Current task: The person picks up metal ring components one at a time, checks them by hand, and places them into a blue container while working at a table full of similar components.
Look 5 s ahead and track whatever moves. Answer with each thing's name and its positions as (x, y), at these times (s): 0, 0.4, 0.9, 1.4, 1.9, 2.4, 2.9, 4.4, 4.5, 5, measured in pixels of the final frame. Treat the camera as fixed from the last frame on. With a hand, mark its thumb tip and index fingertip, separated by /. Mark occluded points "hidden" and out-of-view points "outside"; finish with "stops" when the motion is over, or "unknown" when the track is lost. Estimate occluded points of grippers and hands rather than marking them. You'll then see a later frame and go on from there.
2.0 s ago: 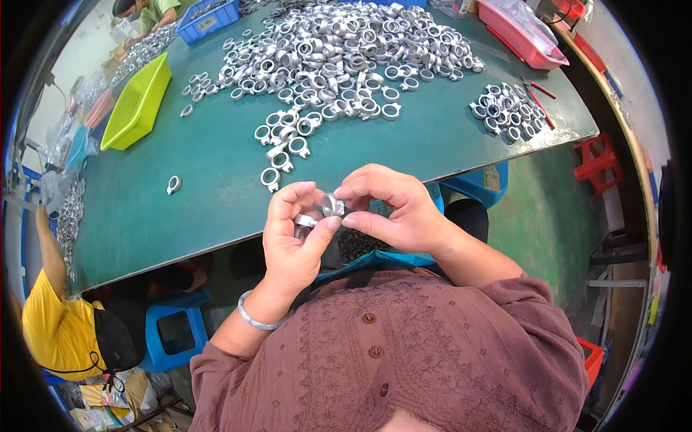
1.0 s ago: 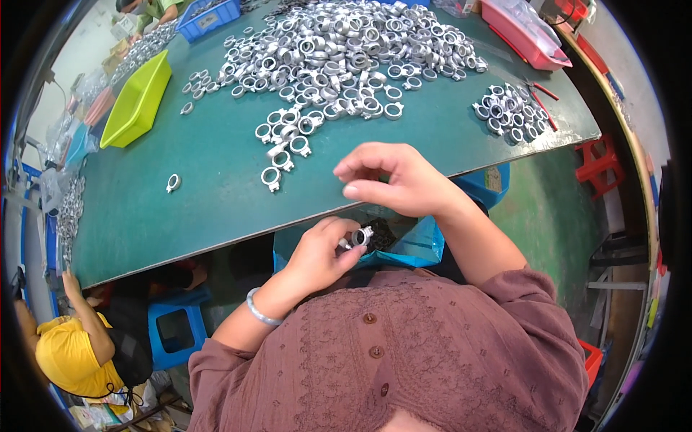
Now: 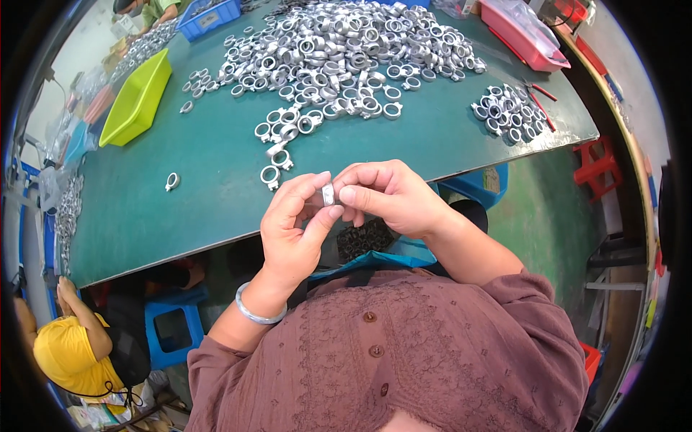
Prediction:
silver metal ring clamp: (329, 194) (333, 202) (334, 205) (351, 194) hidden hidden hidden hidden hidden hidden
silver metal ring clamp: (393, 109) (393, 109) (393, 109) (393, 109) (393, 109) (394, 109) (351, 183) (351, 196) stops
left hand: (336, 210)/(327, 177) (336, 215)/(330, 184) (339, 215)/(331, 188) (347, 212)/(342, 177) (334, 209)/(332, 189) (334, 208)/(333, 189) (337, 188)/(360, 180) (359, 219)/(345, 181) (357, 219)/(344, 182) (354, 218)/(343, 182)
right hand: (344, 195)/(335, 198) (350, 199)/(337, 200) (352, 202)/(337, 204) (365, 194)/(356, 190) (490, 102)/(492, 99) (389, 120)/(403, 107) (356, 199)/(351, 167) (369, 199)/(357, 186) stops

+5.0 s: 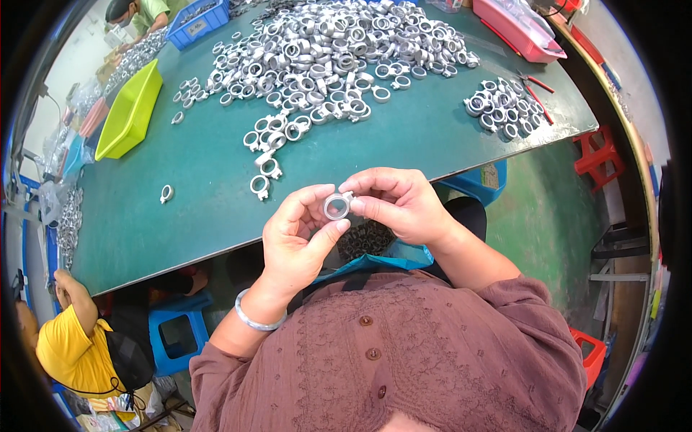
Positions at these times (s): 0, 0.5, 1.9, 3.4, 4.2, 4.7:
silver metal ring clamp: (337, 205) (349, 196) hidden hidden hidden hidden
silver metal ring clamp: hidden hidden hidden (398, 88) (330, 171) (329, 174)
left hand: (343, 225)/(331, 189) (342, 207)/(336, 191) (335, 192)/(334, 178) (333, 199)/(334, 182) (334, 186)/(331, 149) (330, 188)/(329, 153)
right hand: (357, 204)/(344, 190) (355, 181)/(338, 179) (379, 101)/(385, 86) (403, 96)/(403, 88) (345, 180)/(335, 174) (348, 182)/(339, 171)

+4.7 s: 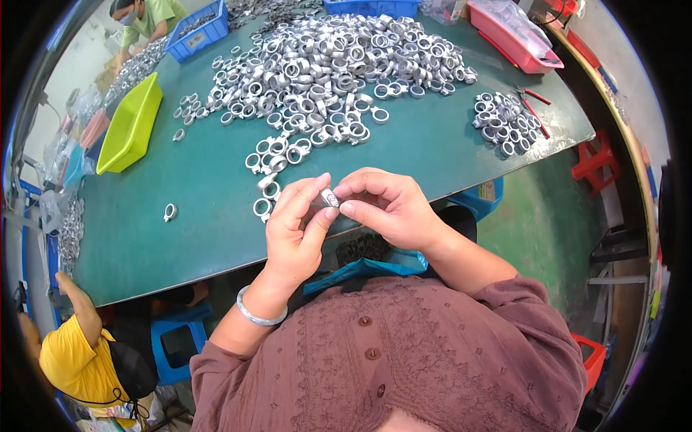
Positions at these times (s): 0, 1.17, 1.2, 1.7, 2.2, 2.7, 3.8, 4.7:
silver metal ring clamp: (379, 114) (379, 114) (379, 114) (379, 114) (379, 114) (379, 114) (379, 114) (335, 185)
left hand: (331, 212)/(330, 179) (345, 212)/(339, 182) (346, 212)/(339, 183) (344, 204)/(333, 194) (333, 203)/(331, 195) (334, 201)/(332, 198) (338, 208)/(336, 195) (330, 198)/(331, 171)
right hand: (348, 206)/(339, 196) (358, 203)/(347, 194) (359, 203)/(348, 194) (355, 201)/(348, 190) (354, 206)/(344, 192) (354, 203)/(344, 192) (402, 115)/(409, 103) (346, 197)/(334, 174)

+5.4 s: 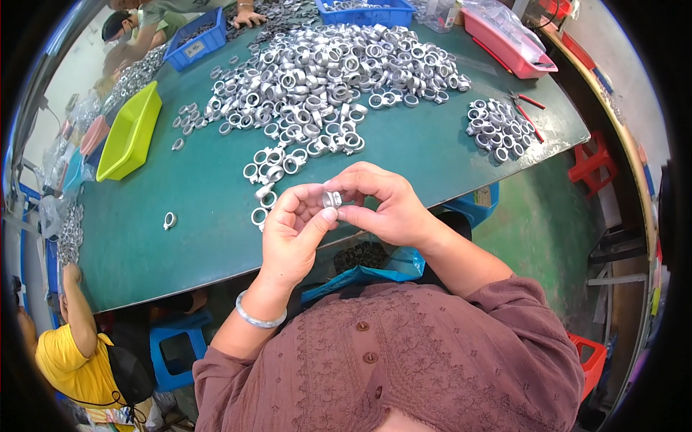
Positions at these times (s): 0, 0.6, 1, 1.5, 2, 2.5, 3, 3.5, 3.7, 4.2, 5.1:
silver metal ring clamp: (332, 200) (332, 205) (332, 207) (333, 207) (337, 211) (344, 205) (365, 259) (303, 227) (305, 228) (305, 233) (311, 237)
silver metal ring clamp: (351, 139) (351, 139) (351, 139) (351, 139) (351, 139) (351, 139) (352, 141) (329, 195) (328, 200) (328, 205) (338, 212)
left hand: (330, 209)/(326, 188) (336, 220)/(324, 196) (335, 221)/(322, 196) (303, 204)/(323, 198) (328, 213)/(333, 204) (335, 225)/(320, 191) (359, 266)/(370, 242) (334, 205)/(328, 176) (339, 211)/(332, 184) (338, 219)/(330, 187) (343, 221)/(347, 208)
right hand: (343, 212)/(330, 190) (346, 214)/(333, 192) (351, 204)/(336, 191) (352, 203)/(339, 192) (355, 206)/(345, 199) (354, 206)/(345, 195) (359, 152)/(355, 140) (347, 202)/(339, 195) (346, 206)/(338, 199) stops

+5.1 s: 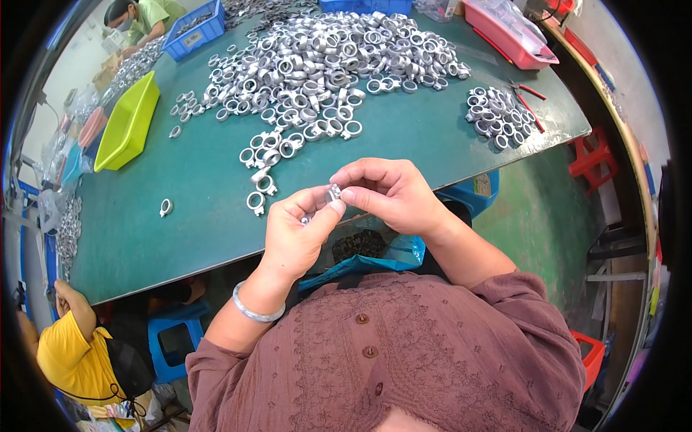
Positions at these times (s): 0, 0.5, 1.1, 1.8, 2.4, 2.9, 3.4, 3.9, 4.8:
silver metal ring clamp: (334, 193) (403, 139) hidden hidden hidden hidden hidden hidden hidden
silver metal ring clamp: (353, 129) (353, 129) (353, 129) (325, 155) (324, 190) (328, 195) (327, 196) (330, 196) (329, 203)
left hand: (339, 204)/(344, 191) (344, 204)/(341, 182) (333, 198)/(340, 186) (326, 184)/(326, 160) (334, 203)/(327, 171) (337, 207)/(332, 171) (336, 208)/(328, 179) (341, 210)/(331, 178) (338, 214)/(335, 185)
right hand: (346, 193)/(335, 182) (407, 136)/(402, 135) (438, 90)/(437, 79) (344, 172)/(339, 160) (342, 199)/(327, 177) (339, 205)/(328, 183) (347, 196)/(334, 180) (351, 191)/(335, 179) (348, 200)/(340, 189)

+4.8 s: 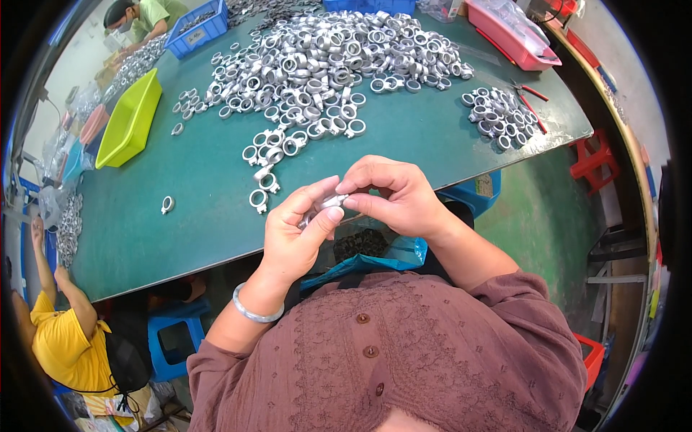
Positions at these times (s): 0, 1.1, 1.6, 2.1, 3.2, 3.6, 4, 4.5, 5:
silver metal ring clamp: (332, 202) (316, 202) (325, 211) (327, 211) (321, 216) (312, 206) (313, 204) (313, 205) hidden
silver metal ring clamp: (356, 126) (360, 139) (332, 182) (331, 186) (337, 194) (340, 197) (340, 193) (341, 195) (335, 200)
left hand: (340, 213)/(338, 184) (317, 202)/(323, 183) (325, 185)/(333, 170) (324, 186)/(336, 171) (317, 187)/(332, 190) (332, 203)/(329, 192) (340, 206)/(321, 175) (335, 201)/(336, 181) (326, 198)/(335, 179)
right hand: (351, 199)/(343, 188) (370, 143)/(364, 133) (347, 188)/(339, 186) (348, 193)/(347, 189) (357, 187)/(342, 171) (358, 196)/(347, 184) (360, 194)/(350, 158) (360, 204)/(351, 162) (351, 213)/(346, 168)

